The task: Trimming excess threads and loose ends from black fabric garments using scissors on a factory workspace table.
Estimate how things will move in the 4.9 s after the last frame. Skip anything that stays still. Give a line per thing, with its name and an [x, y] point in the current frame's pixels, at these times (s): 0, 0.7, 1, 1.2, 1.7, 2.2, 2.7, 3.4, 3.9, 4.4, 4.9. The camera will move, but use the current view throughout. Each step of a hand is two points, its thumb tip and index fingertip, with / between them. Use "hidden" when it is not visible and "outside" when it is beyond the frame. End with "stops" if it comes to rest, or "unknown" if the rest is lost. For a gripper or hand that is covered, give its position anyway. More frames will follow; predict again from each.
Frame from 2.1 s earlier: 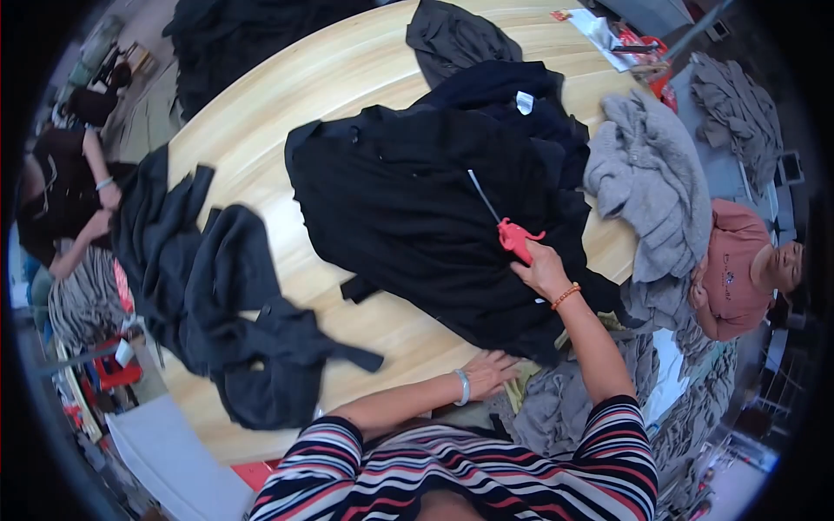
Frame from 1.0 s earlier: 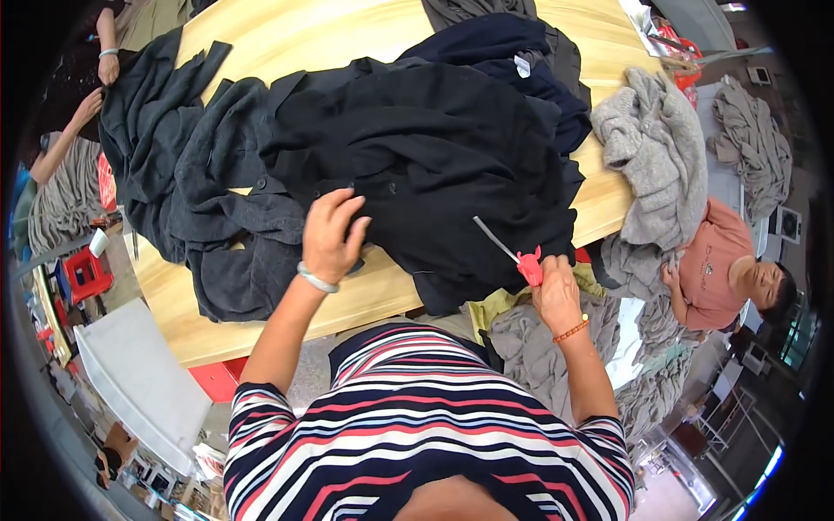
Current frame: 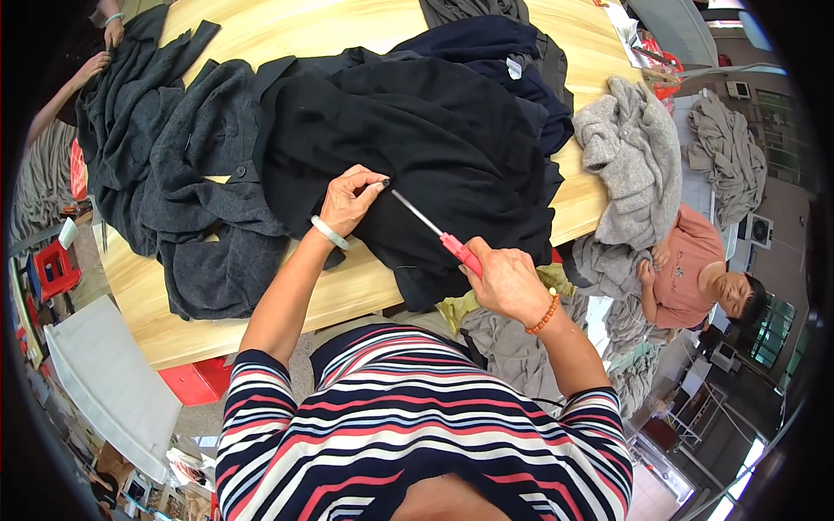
red-handled long-nozzle lighter: [450, 242] [437, 261] [414, 259] [404, 254] [412, 252] [424, 263] [414, 270] [465, 248] [455, 236] [427, 218] [465, 210]
black buttoned knit shirt: [410, 163] [409, 168] [413, 169] [412, 167] [414, 163] [413, 167] [412, 169] [425, 166] [435, 167] [433, 166] [404, 266]
left hand: [381, 183]/[385, 180] [331, 203]/[326, 178] [335, 193]/[335, 192] [334, 197]/[334, 196] [338, 203]/[342, 203] [349, 219]/[338, 202] [352, 219]/[345, 215] [388, 168]/[374, 159] [368, 155]/[364, 161] [346, 142]/[345, 156] [282, 309]/[282, 320]
right hand: [467, 268]/[474, 256] [460, 281]/[457, 263] [440, 280]/[438, 263] [430, 279]/[434, 267] [434, 277]/[440, 267] [450, 282]/[447, 267] [443, 290]/[448, 277] [474, 270]/[474, 251] [471, 257]/[474, 243] [451, 242]/[453, 226] [474, 230]/[468, 205]

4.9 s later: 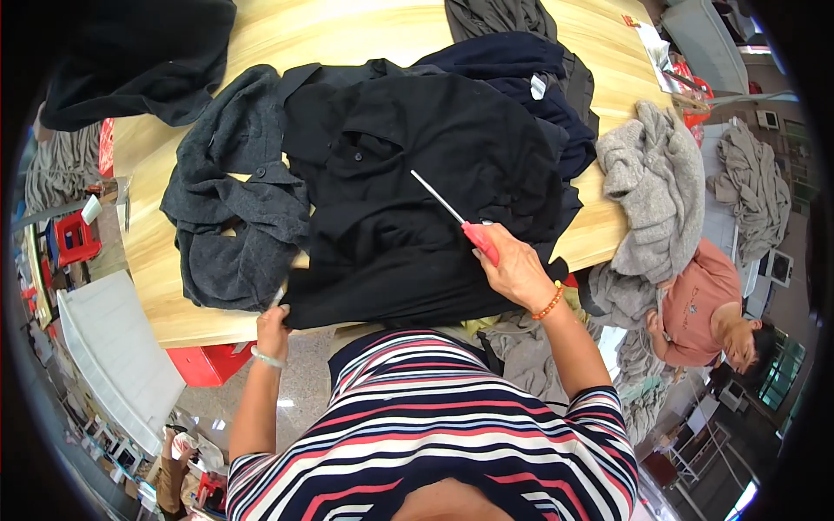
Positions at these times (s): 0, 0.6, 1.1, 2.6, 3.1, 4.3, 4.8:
red-handled long-nozzle lighter: [472, 231] [471, 220] [443, 222] [460, 214] [447, 236] [408, 237] [452, 209]
black buttoned knit shirt: [410, 280] [385, 279] stops
black buttoned knit shirt: [437, 150] [431, 149] [422, 157] [409, 162] [421, 167] [425, 171] [428, 161]
left hand: [288, 309]/[287, 320] [326, 168]/[321, 159] [375, 176]/[374, 160] [304, 150]/[297, 136] [376, 190]/[378, 183] [324, 193]/[321, 192] [380, 153]/[375, 151]
right hand: [480, 251]/[476, 226] [486, 240]/[475, 216] [465, 244]/[458, 222] [472, 231]/[470, 210] [471, 258]/[469, 239] [438, 254]/[431, 235] [470, 234]/[470, 216]

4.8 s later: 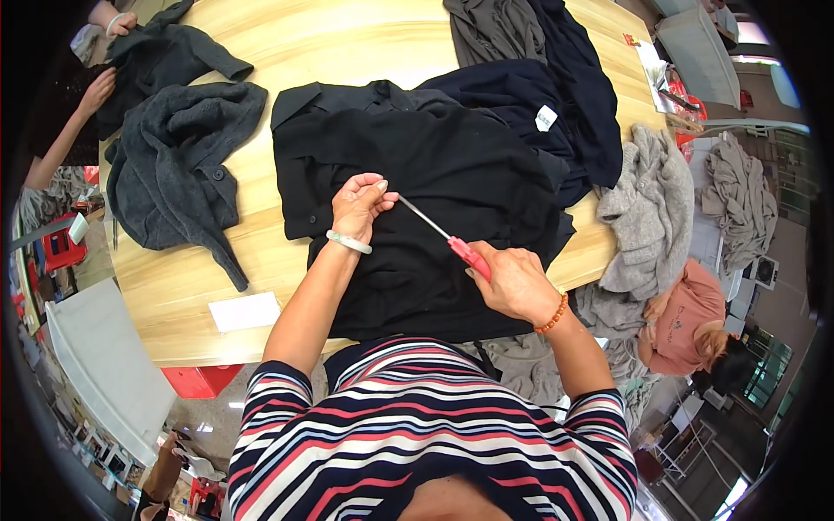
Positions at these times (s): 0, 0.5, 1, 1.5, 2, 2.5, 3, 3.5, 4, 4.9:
red-handled long-nozzle lighter: [456, 244] [455, 245] [459, 210] [439, 311] [507, 246] [449, 281] [454, 275] [439, 253] [440, 252] [420, 212]
black buttoned knit shirt: [430, 189] [427, 187] [420, 209] [379, 270] [412, 276] [403, 286] [391, 287] stops
dark gray polo shirt: hidden hidden hidden [322, 189] [322, 189] [322, 189] [382, 199] [375, 203] [357, 196] [356, 191]
left hand: [382, 180]/[376, 176] [360, 176]/[357, 171] [354, 236]/[348, 242] [281, 352]/[279, 361] [419, 237]/[409, 219] [388, 239]/[385, 232] [369, 180]/[361, 183] [371, 191]/[353, 180] [330, 178]/[331, 168] [338, 160]/[345, 155]
right hand: [473, 268]/[473, 250] [469, 263]/[465, 241] [475, 238]/[468, 212] [463, 328]/[452, 311] [509, 271]/[498, 248] [459, 301]/[450, 279] [471, 293]/[460, 269] [458, 277]/[453, 255] [459, 269]/[451, 248] [440, 236]/[439, 217]

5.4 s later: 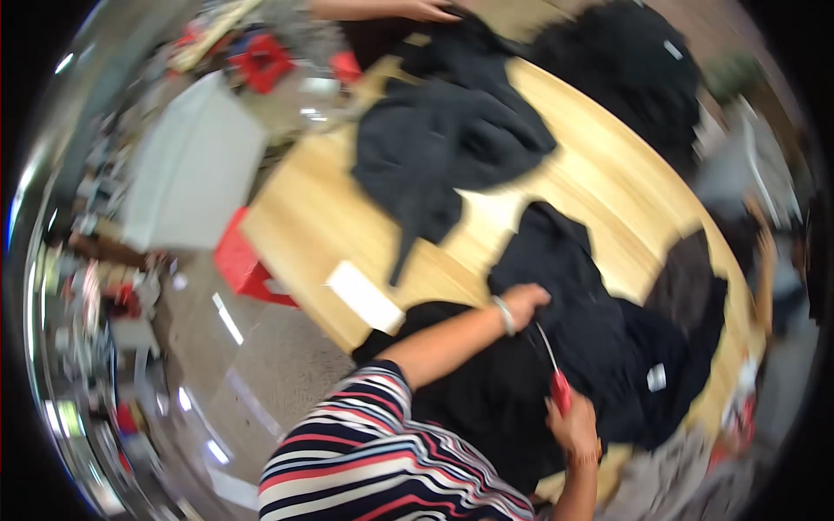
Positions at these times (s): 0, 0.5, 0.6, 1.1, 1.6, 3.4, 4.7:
red-handled long-nozzle lighter: [559, 380] [580, 352] [580, 354] [575, 369] [544, 387] [519, 391] [514, 382]
dark gray polo shirt: [528, 319] [535, 294] [532, 294] [520, 299] [532, 318] [533, 321] [517, 311]
left hand: [542, 301]/[543, 301] [574, 279]/[559, 276] [567, 273]/[555, 270] [555, 277]/[562, 267] [513, 300]/[533, 277] [501, 316]/[493, 319] [469, 283]/[473, 282]
right hand: [551, 397]/[557, 386] [567, 372]/[575, 349] [566, 375]/[573, 353] [566, 389]/[574, 377] [540, 406]/[549, 391] [520, 413]/[528, 400] [514, 403]/[522, 389]

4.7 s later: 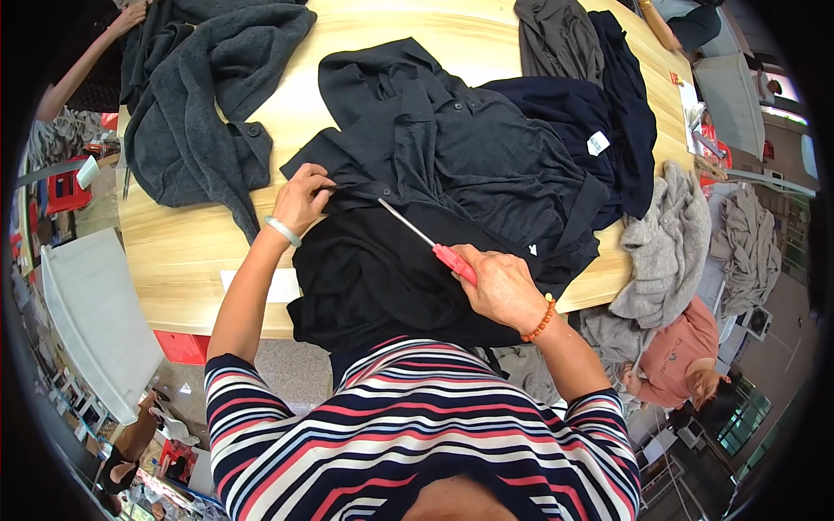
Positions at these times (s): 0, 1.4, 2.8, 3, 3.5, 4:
red-handled long-nozzle lighter: [442, 253] [411, 275] [511, 224] [488, 234] [474, 232] [482, 235]
dark gray polo shirt: [378, 189] [371, 186] [313, 221] stops
dark gray polo shirt: [489, 156] [489, 156] [535, 171] [528, 171] [519, 174] [509, 171]
left hand: [328, 191]/[331, 186] [321, 201]/[326, 197] [433, 158]/[436, 153] [425, 170]/[428, 165] [421, 173]/[426, 169] [396, 186]/[392, 174]
right hand: [460, 273]/[457, 253] [444, 294]/[443, 282] [521, 250]/[524, 226] [506, 261]/[506, 243] [493, 259]/[495, 240] [496, 260]/[497, 242]

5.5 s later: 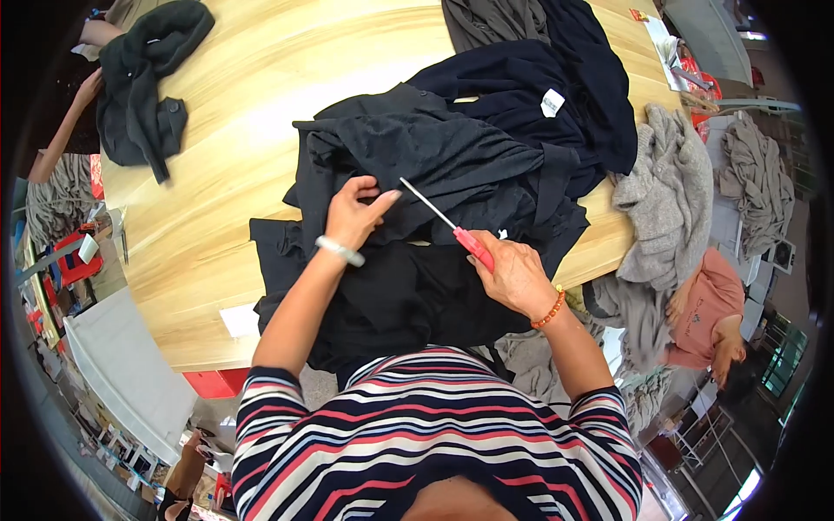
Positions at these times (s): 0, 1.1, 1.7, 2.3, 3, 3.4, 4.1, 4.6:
red-handled long-nozzle lighter: [463, 236] [444, 258] [449, 241] [422, 235] [452, 226] [432, 252] [457, 280] [524, 243]
dark gray polo shirt: [430, 169] [432, 178] [432, 174] [405, 175] [394, 202] [373, 273] [399, 298] [399, 298]
dark gray polo shirt: [391, 104] [391, 104] [391, 104] [391, 104] [391, 104] [391, 104] [437, 178] [454, 195]
left hand: [389, 197]/[372, 186] [373, 185]/[376, 199] [342, 148]/[349, 157] [355, 182]/[355, 181] [330, 246]/[333, 233] [267, 351]/[278, 342] [355, 198]/[346, 184] [346, 239]/[354, 229]
right hand: [474, 260]/[471, 236] [465, 281]/[465, 262] [464, 265]/[462, 243] [444, 265]/[443, 241] [463, 257]/[458, 227] [455, 270]/[446, 252] [468, 300]/[457, 271] [526, 266]/[528, 239]

